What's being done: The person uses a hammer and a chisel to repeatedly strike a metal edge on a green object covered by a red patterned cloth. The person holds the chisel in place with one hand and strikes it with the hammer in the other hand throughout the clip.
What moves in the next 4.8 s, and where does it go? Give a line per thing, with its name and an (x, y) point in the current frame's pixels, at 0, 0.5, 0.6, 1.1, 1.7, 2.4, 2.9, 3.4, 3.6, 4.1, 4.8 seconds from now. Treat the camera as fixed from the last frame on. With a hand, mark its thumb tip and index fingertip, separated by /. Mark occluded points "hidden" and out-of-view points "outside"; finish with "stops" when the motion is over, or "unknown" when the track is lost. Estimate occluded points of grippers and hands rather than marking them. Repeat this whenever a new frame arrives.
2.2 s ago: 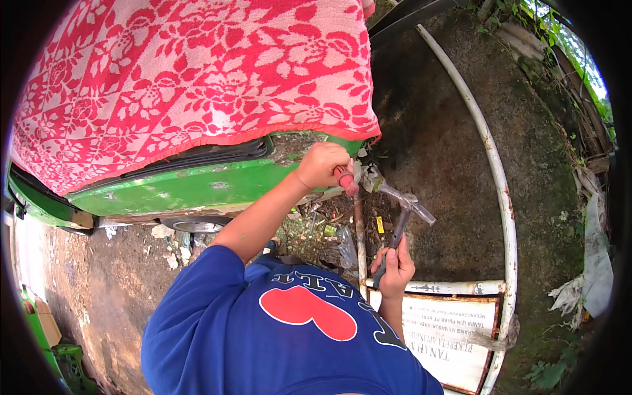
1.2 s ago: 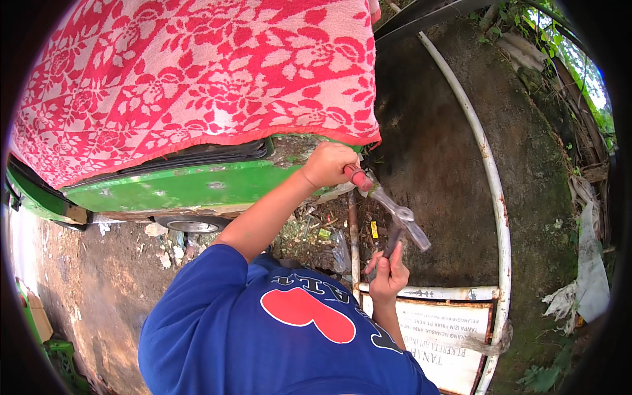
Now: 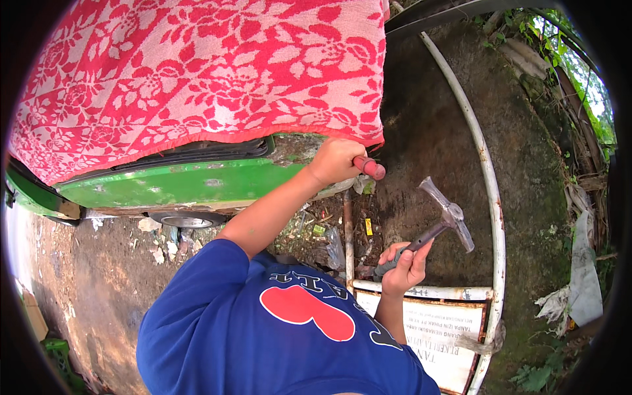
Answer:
metal hammer with dark handle: (430, 235) (407, 229) (400, 229) (371, 231) (368, 225) (353, 245) (362, 245) (371, 244) (369, 243) (385, 277) (410, 253)
red-handled chisel: (362, 163) (339, 191) (331, 194) (286, 197) (271, 206) (277, 194) (296, 196) (312, 201) (314, 196) (341, 179) (351, 183)
left hand: (362, 165)/(359, 161) (353, 177)/(336, 179) (347, 181)/(334, 181) (310, 187)/(307, 177) (285, 210)/(281, 203) (298, 196)/(286, 190) (310, 192)/(318, 181) (329, 199)/(317, 192) (334, 188)/(314, 182) (357, 168)/(334, 168) (358, 177)/(348, 174)
right hand: (400, 250)/(419, 227) (394, 249)/(406, 230) (389, 251)/(398, 231) (363, 250)/(359, 246) (360, 242)/(354, 241) (344, 259)/(338, 257) (352, 260)/(346, 257) (361, 259)/(355, 256) (357, 260)/(359, 247) (361, 285)/(386, 274) (388, 268)/(413, 252)

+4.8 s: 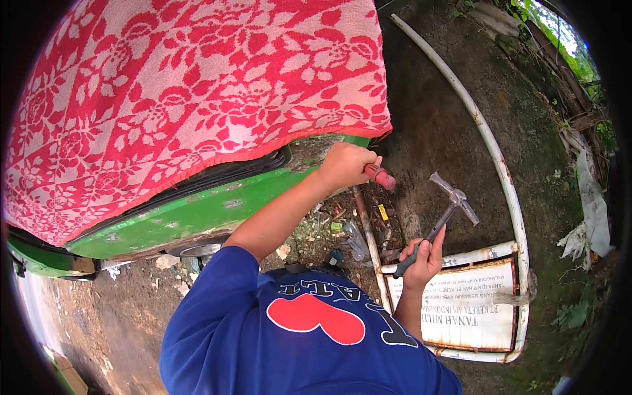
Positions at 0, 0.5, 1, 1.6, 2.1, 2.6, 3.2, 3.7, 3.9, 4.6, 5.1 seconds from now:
metal hammer with dark handle: (440, 223) (424, 222) (403, 257) (411, 259) (438, 244) (449, 231) (424, 208) (443, 216) (447, 223) (414, 214) (424, 220)
red-handled chisel: (372, 172) (366, 183) (358, 189) (362, 181) (371, 168) (382, 161) (384, 156) (382, 161) (384, 161) (377, 162) (360, 187)
left hand: (377, 165)/(368, 165) (372, 174)/(361, 173) (363, 180)/(355, 178) (372, 169)/(354, 172) (372, 166)/(369, 162) (378, 162)/(379, 156) (378, 159)/(379, 153) (378, 162)/(379, 156) (377, 161)/(378, 157) (375, 164)/(374, 160) (369, 174)/(352, 177)
right hand: (425, 241)/(442, 222) (409, 243)/(423, 222) (386, 267)/(403, 254) (391, 263)/(411, 248) (413, 252)/(434, 231) (416, 237)/(431, 216) (414, 225)/(426, 205) (421, 230)/(433, 208) (427, 236)/(439, 216) (406, 233)/(414, 212) (416, 237)/(425, 216)

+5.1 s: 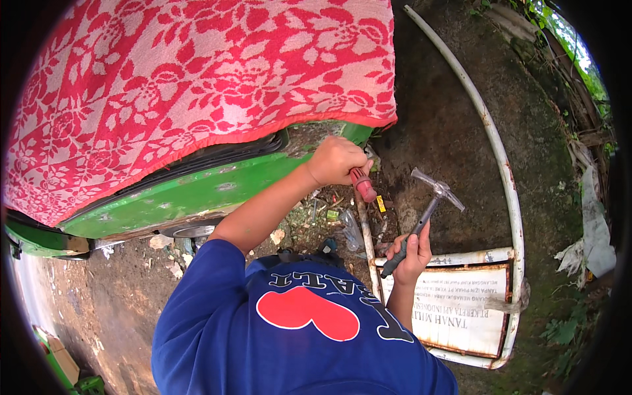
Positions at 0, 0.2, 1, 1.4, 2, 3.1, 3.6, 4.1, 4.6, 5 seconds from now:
metal hammer with dark handle: (424, 218) (423, 217) (428, 222) (430, 214) (445, 220) (444, 216) (431, 220) (421, 212) (424, 215) (428, 212)
red-handled chisel: (358, 179) (359, 178) (385, 158) (389, 162) (389, 160) (390, 157) (363, 179) (352, 179) (352, 178) (360, 170)
left hand: (369, 166)/(351, 167) (370, 166)/(351, 166) (381, 157)/(380, 152) (382, 159)/(380, 156) (379, 160)/(378, 156) (382, 159)/(378, 154) (369, 166)/(354, 167) (365, 165)/(346, 166) (364, 165)/(344, 165) (369, 161)/(354, 159)
right hand: (414, 236)/(424, 215) (412, 236)/(422, 214) (412, 244)/(427, 222) (420, 233)/(434, 213) (432, 237)/(446, 218) (432, 232)/(442, 214) (422, 236)/(431, 217) (413, 232)/(421, 210) (416, 235)/(424, 213) (414, 237)/(432, 211)

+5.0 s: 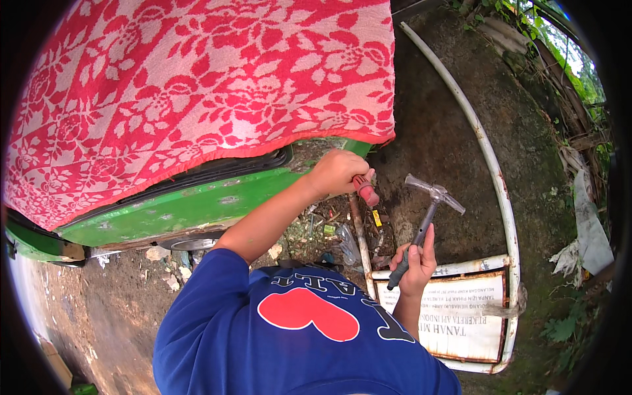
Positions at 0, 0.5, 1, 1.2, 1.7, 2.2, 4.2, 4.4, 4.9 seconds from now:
metal hammer with dark handle: (426, 223) (453, 234) (437, 225) (435, 223) (430, 219) (421, 225) (427, 232) (421, 229) (413, 230)
red-handled chisel: (361, 185) (370, 171) (370, 175) (368, 172) (369, 179) (350, 198) (359, 188) stops
left hand: (370, 176)/(356, 175) (376, 166)/(363, 166) (376, 169)/(364, 168) (373, 169)/(362, 168) (376, 172)/(364, 170) (362, 183)/(343, 186) (367, 178)/(355, 179) (365, 176)/(352, 177) (365, 173)/(348, 176)
right hand: (414, 247)/(429, 222) (431, 255)/(453, 233) (423, 247)/(438, 224) (420, 247)/(435, 223) (417, 243)/(431, 220) (410, 246)/(413, 226) (414, 253)/(429, 232) (407, 250)/(421, 229) (404, 252)/(416, 230)

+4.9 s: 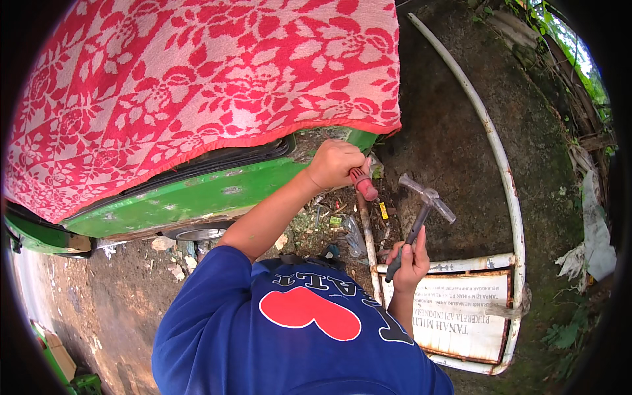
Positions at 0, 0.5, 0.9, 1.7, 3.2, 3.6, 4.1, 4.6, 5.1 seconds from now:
metal hammer with dark handle: (418, 224) (415, 233) (407, 228) (407, 226) (414, 230) (406, 237) (402, 237) (401, 258) (402, 244)
red-handled chisel: (358, 178) (359, 169) (357, 180) (358, 175) (352, 182) (342, 186) (342, 183) (350, 177) (344, 190)
left hand: (369, 163)/(351, 167) (368, 156)/(349, 161) (367, 163)/(347, 168) (367, 160)/(347, 164) (362, 167)/(343, 171) (356, 170)/(336, 173) (356, 166)/(337, 169) (364, 165)/(345, 168) (356, 187)/(350, 182)
right hand: (407, 247)/(420, 224) (398, 251)/(414, 230) (397, 249)/(411, 226) (397, 248)/(409, 225) (402, 250)/(409, 228) (396, 255)/(392, 244) (392, 256)/(388, 246) (389, 264)/(401, 248) (392, 264)/(406, 243)

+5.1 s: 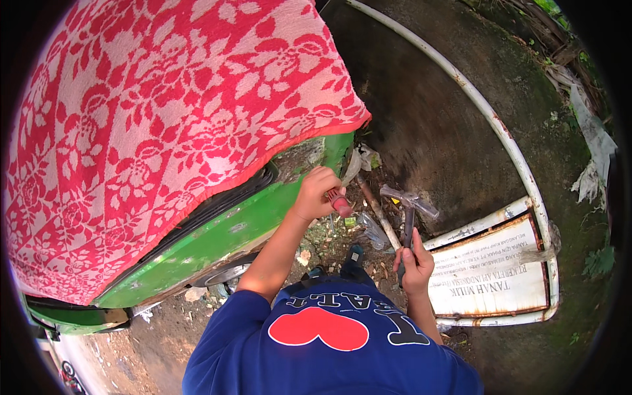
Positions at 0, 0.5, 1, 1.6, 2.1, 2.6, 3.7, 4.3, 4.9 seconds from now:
metal hammer with dark handle: (408, 229) (399, 220) (391, 207) (389, 196) (375, 202) (394, 213) (400, 224) (406, 215) (415, 222)
red-handled chisel: (335, 197) (324, 205) (292, 235) (296, 213) (301, 207) (319, 200) (341, 193) (362, 170) (359, 172)
left hand: (344, 191)/(338, 188) (327, 207)/(334, 189) (309, 230)/(306, 226) (315, 203)/(315, 199) (319, 205)/(323, 195) (338, 195)/(341, 186) (356, 189)/(341, 181) (366, 168)/(356, 163) (369, 170)/(354, 166)
right hand: (404, 252)/(411, 227) (399, 241)/(401, 220) (396, 224)/(392, 206) (390, 213)/(390, 194) (373, 219)/(380, 199) (391, 231)/(398, 209) (400, 244)/(403, 220) (411, 242)/(424, 216) (410, 246)/(418, 222)

